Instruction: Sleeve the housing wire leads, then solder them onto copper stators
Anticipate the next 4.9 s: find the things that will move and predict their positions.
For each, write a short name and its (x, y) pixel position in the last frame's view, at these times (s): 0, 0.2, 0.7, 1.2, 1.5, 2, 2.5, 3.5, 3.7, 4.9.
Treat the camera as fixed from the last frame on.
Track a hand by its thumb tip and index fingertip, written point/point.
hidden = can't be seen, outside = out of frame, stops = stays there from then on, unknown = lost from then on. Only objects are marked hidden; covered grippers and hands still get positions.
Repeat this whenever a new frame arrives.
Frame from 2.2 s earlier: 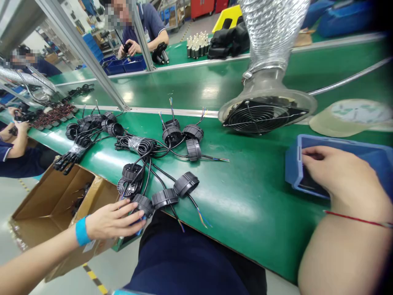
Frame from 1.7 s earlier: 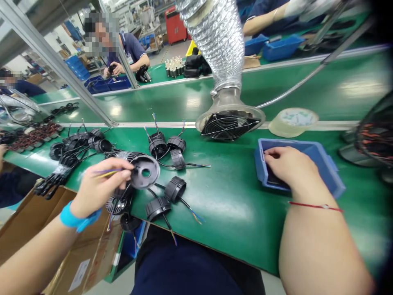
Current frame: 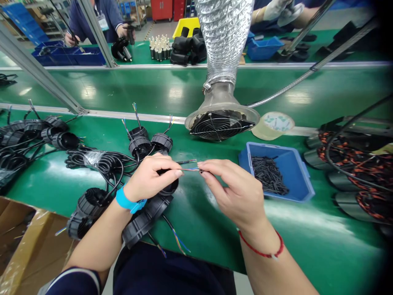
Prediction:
small black insulating sleeve: (201, 170) (202, 172) (209, 171) (202, 173) (198, 172) (206, 162) (198, 166) (188, 178) (187, 178) hidden
left hand: (182, 171)/(183, 178) (182, 171)/(183, 178) (183, 173)/(183, 178) (182, 167)/(184, 173) (182, 168)/(182, 173) (181, 166)/(181, 169) (176, 163)/(179, 166) (183, 173)/(180, 183) stops
right hand: (204, 171)/(194, 171) (204, 173)/(195, 173) (209, 172)/(206, 174) (208, 175)/(202, 176) (205, 173)/(200, 176) (201, 163)/(202, 165) (196, 167)/(197, 168) (200, 171)/(191, 170) (203, 172)/(197, 173) (200, 173)/(191, 169)

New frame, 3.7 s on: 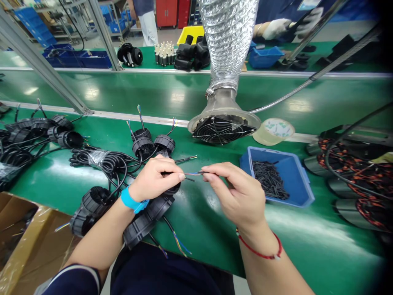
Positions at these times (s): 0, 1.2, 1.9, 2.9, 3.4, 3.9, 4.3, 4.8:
black round housing with wire leads: (171, 188) (171, 187) (172, 184) (173, 183) (148, 143) (157, 143) stops
black round housing with wire leads: (160, 206) (160, 206) (160, 206) (160, 206) (160, 206) (164, 198) (164, 192) (170, 182)
left hand: (185, 174)/(183, 184) (186, 173)/(183, 186) (176, 171)/(177, 176) (182, 173)/(182, 177) (148, 132)/(149, 130) (186, 245)/(185, 240) (187, 180)/(190, 183) (188, 171)/(191, 171)
right hand: (206, 173)/(200, 174) (203, 174)/(195, 170) (196, 169)/(193, 167) (187, 173)/(187, 176) (270, 156)/(271, 156) unknown

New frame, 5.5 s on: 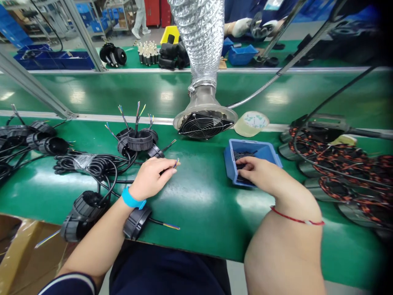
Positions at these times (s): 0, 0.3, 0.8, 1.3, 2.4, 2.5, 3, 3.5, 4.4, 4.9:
small black insulating sleeve: hidden hidden (226, 146) (183, 167) (179, 165) (181, 165) (182, 168) (180, 166) hidden hidden
left hand: (175, 169)/(178, 167) (174, 169)/(178, 166) (176, 170)/(177, 171) (178, 174)/(180, 177) (175, 169)/(176, 173) (175, 170)/(178, 174) (176, 172)/(180, 175) (174, 171)/(175, 171) (175, 174)/(170, 175) (176, 172)/(176, 174)
right hand: (238, 169)/(234, 166) (235, 156)/(231, 154) (227, 146)/(225, 145) (184, 163)/(183, 164) (181, 163)/(178, 165) (186, 160)/(180, 162) (184, 163)/(180, 166) (182, 167)/(183, 165) (203, 159)/(200, 151) (238, 153)/(236, 155)

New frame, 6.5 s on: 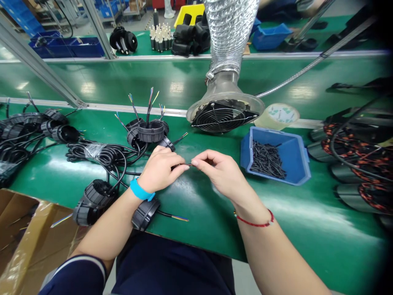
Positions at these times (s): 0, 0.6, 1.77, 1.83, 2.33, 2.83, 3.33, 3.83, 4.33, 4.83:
black round housing with wire leads: (146, 213) (146, 213) (150, 200) (148, 197) hidden hidden hidden hidden hidden hidden
small black insulating sleeve: (191, 165) (183, 166) hidden hidden hidden hidden hidden hidden hidden hidden
small black insulating sleeve: hidden hidden hidden hidden (237, 146) (182, 172) (180, 174) (179, 174) (172, 176) hidden
left hand: (190, 167)/(185, 169) (178, 167)/(179, 169) (182, 222)/(175, 224) (179, 217)/(172, 220) (174, 171)/(175, 172) (174, 180)/(178, 182) (173, 180)/(177, 182) (173, 180)/(177, 181) (169, 175)/(170, 176) (172, 180)/(172, 185)
right hand: (192, 161)/(193, 165) (186, 165)/(186, 170) (254, 149)/(251, 149) (254, 149)/(252, 149) (239, 143)/(239, 143) (182, 173)/(183, 172) (181, 173)/(182, 173) (182, 174)/(180, 173) (175, 179)/(174, 180) (180, 173)/(182, 171)

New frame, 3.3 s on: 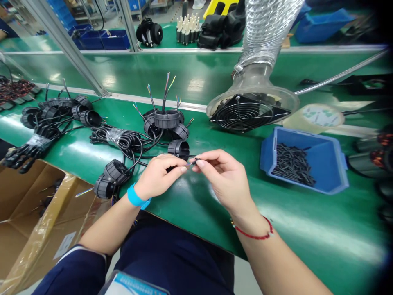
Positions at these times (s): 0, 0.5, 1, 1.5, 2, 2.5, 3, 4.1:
small black insulating sleeve: (194, 161) (193, 162) (185, 164) hidden hidden hidden hidden hidden
left hand: (186, 168)/(190, 171) (186, 168)/(189, 170) (182, 163)/(183, 164) (185, 167)/(184, 173) (183, 165)/(183, 169) (185, 169)/(185, 176) (187, 172)/(187, 177) (182, 172)/(183, 178)
right hand: (196, 161)/(196, 161) (197, 162)/(194, 162) (188, 167)/(187, 168) (195, 160)/(196, 159) (189, 166)/(188, 166) (196, 161)/(196, 161) (201, 168)/(201, 173) (199, 163)/(197, 162)

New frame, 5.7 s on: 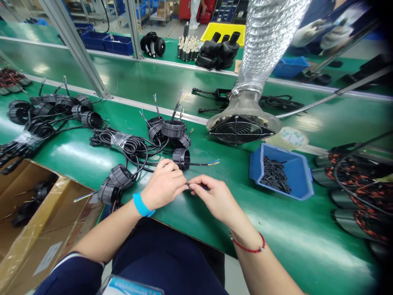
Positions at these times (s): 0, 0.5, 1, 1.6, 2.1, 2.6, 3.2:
black round housing with wire leads: (165, 166) (170, 183) stops
black round housing with wire leads: (121, 177) (121, 177) (119, 177) (125, 178) (124, 158) (190, 163) (192, 169)
left hand: (189, 185)/(183, 186) (107, 192)/(99, 171) (125, 189)/(133, 175) (126, 193)/(141, 183) (132, 148)/(134, 138) (197, 167)/(200, 162) (208, 153)/(207, 157)
right hand: (192, 185)/(187, 189) (230, 183)/(226, 176) (265, 168)/(264, 165) (258, 166)/(254, 166) (262, 165)/(256, 165) (268, 164)/(260, 162) (241, 142)/(232, 143)

